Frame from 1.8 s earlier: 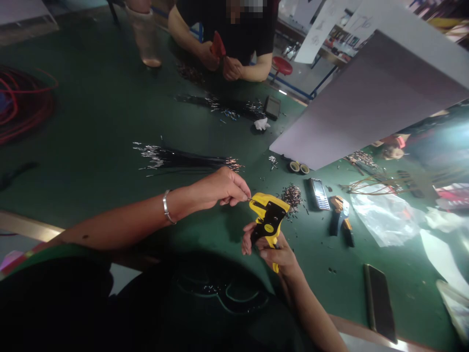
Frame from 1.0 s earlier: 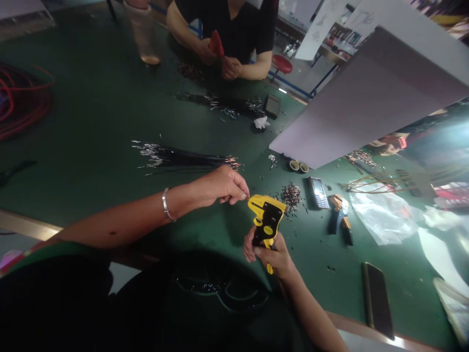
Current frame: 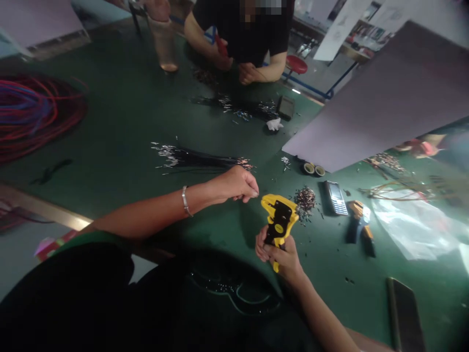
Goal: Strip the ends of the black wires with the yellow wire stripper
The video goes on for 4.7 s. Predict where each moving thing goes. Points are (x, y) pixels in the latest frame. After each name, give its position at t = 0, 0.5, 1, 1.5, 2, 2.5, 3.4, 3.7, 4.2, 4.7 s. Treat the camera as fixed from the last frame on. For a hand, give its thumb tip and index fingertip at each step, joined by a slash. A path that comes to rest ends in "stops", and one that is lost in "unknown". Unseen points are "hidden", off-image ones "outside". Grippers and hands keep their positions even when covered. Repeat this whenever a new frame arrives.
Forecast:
right hand: (256, 243)/(260, 239) (262, 247)/(261, 233) (264, 253)/(258, 235) (270, 254)/(261, 237) (269, 252)/(261, 240) (267, 251)/(263, 244) (266, 250)/(258, 239) (276, 250)/(254, 224) (279, 242)/(254, 225) (277, 243)/(254, 230)

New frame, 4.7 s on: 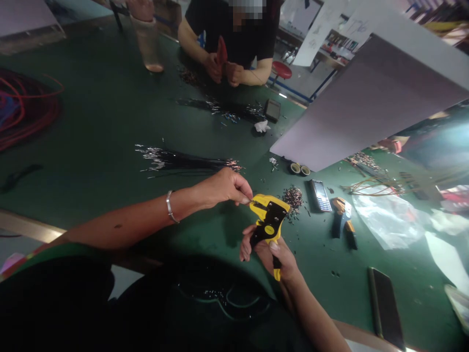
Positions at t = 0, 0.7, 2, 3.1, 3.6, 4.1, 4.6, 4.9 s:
yellow wire stripper: (270, 222) (270, 225) (264, 229) (258, 227) (270, 224) (281, 217) (259, 218) (250, 226)
short black wire: (251, 201) (252, 203) (248, 203) (244, 201) (246, 199) (252, 195) (259, 204) (259, 208)
left hand: (248, 203)/(251, 200) (247, 204)/(251, 201) (243, 201)/(250, 205) (239, 199)/(245, 203) (239, 198)/(243, 200) (247, 195)/(249, 196) (259, 201)/(258, 208) (260, 203)/(258, 211)
right hand: (270, 245)/(247, 233) (260, 254)/(250, 243) (247, 253)/(250, 246) (244, 250)/(246, 244) (250, 247)/(252, 241) (261, 239)/(258, 228) (253, 227)/(259, 215) (247, 228)/(249, 218)

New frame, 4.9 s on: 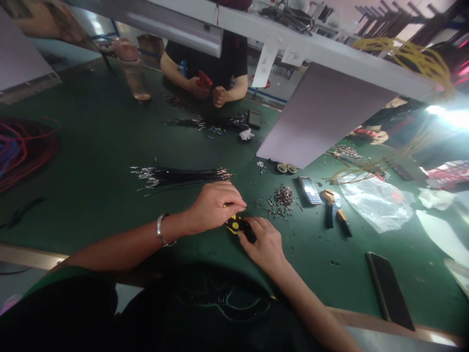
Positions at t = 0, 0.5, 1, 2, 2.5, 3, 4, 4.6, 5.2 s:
yellow wire stripper: (240, 227) (245, 230) (245, 230) (245, 230) (245, 230) (234, 222) (264, 211) (262, 218) (254, 223)
short black wire: (245, 208) (248, 211) (251, 215) (250, 221) (250, 220) (238, 200) (231, 188) (236, 188) (239, 189)
left hand: (245, 204)/(245, 211) (246, 208)/(245, 215) (245, 214)/(245, 223) (245, 220)/(244, 231) (244, 221)/(243, 225) (238, 201)/(235, 200) (230, 190)/(227, 188) (236, 190)/(232, 191) (239, 190)/(236, 190)
right hand: (242, 230)/(243, 220) (252, 217)/(246, 214) (254, 218)/(247, 219) (255, 222)/(248, 227) (258, 220)/(253, 225) (236, 238)/(242, 219) (261, 237)/(253, 215) (250, 251)/(242, 226) (246, 253)/(236, 234)

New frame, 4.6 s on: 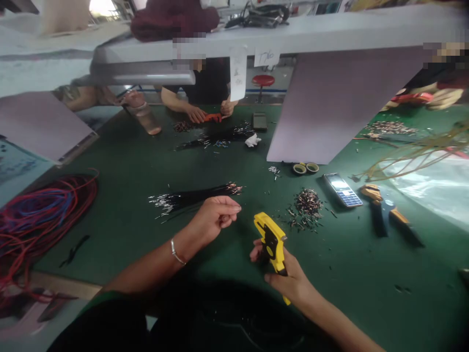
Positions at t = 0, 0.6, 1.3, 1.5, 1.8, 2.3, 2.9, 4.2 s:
yellow wire stripper: (272, 243) (265, 251) (280, 237) (278, 238) (277, 239) (274, 240) (277, 243) (276, 249)
short black wire: (241, 208) (243, 209) (246, 215) (249, 218) (251, 220) (251, 222) (253, 225) (252, 229)
left hand: (241, 211)/(237, 211) (244, 210)/(242, 210) (245, 215)/(245, 214) (247, 219)/(249, 217) (247, 221)/(252, 220) (248, 223)/(254, 225) (250, 226)/(253, 227) (247, 232)/(250, 232)
right hand: (269, 280)/(256, 249) (265, 282)/(251, 259) (268, 271)/(259, 250) (271, 274)/(259, 251) (273, 277)/(258, 255) (275, 280)/(258, 260) (275, 282)/(260, 263) (267, 282)/(263, 272)

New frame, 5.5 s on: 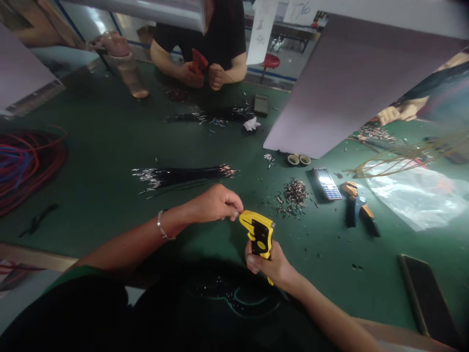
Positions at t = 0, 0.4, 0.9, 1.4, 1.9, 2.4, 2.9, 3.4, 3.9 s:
yellow wire stripper: (260, 237) (258, 237) (267, 228) (270, 223) (268, 223) stops
short black wire: (240, 213) (239, 213) (243, 210) (240, 204) (241, 202) (244, 204) (244, 205) (245, 208) (246, 209)
left hand: (235, 213)/(241, 217) (234, 212)/(239, 217) (237, 210)/(239, 212) (238, 205)/(238, 206) (240, 203)/(239, 205) (241, 205)/(243, 206) (239, 207)/(245, 208) (241, 209)/(244, 210) (242, 211)/(245, 212)
right hand: (246, 256)/(252, 259) (245, 258)/(252, 259) (251, 253)/(256, 251) (256, 249)/(258, 243) (258, 254)/(254, 242) (260, 257)/(252, 243) stops

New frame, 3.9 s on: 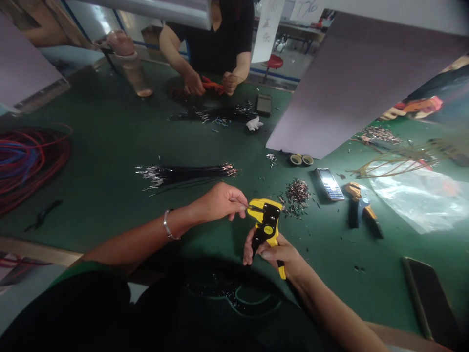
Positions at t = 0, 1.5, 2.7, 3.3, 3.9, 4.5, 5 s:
right hand: (264, 257)/(250, 240) (260, 256)/(253, 247) (258, 254)/(257, 250) (254, 254)/(256, 253) (251, 252)/(255, 253) (250, 249)/(256, 250) (258, 249)/(257, 244)

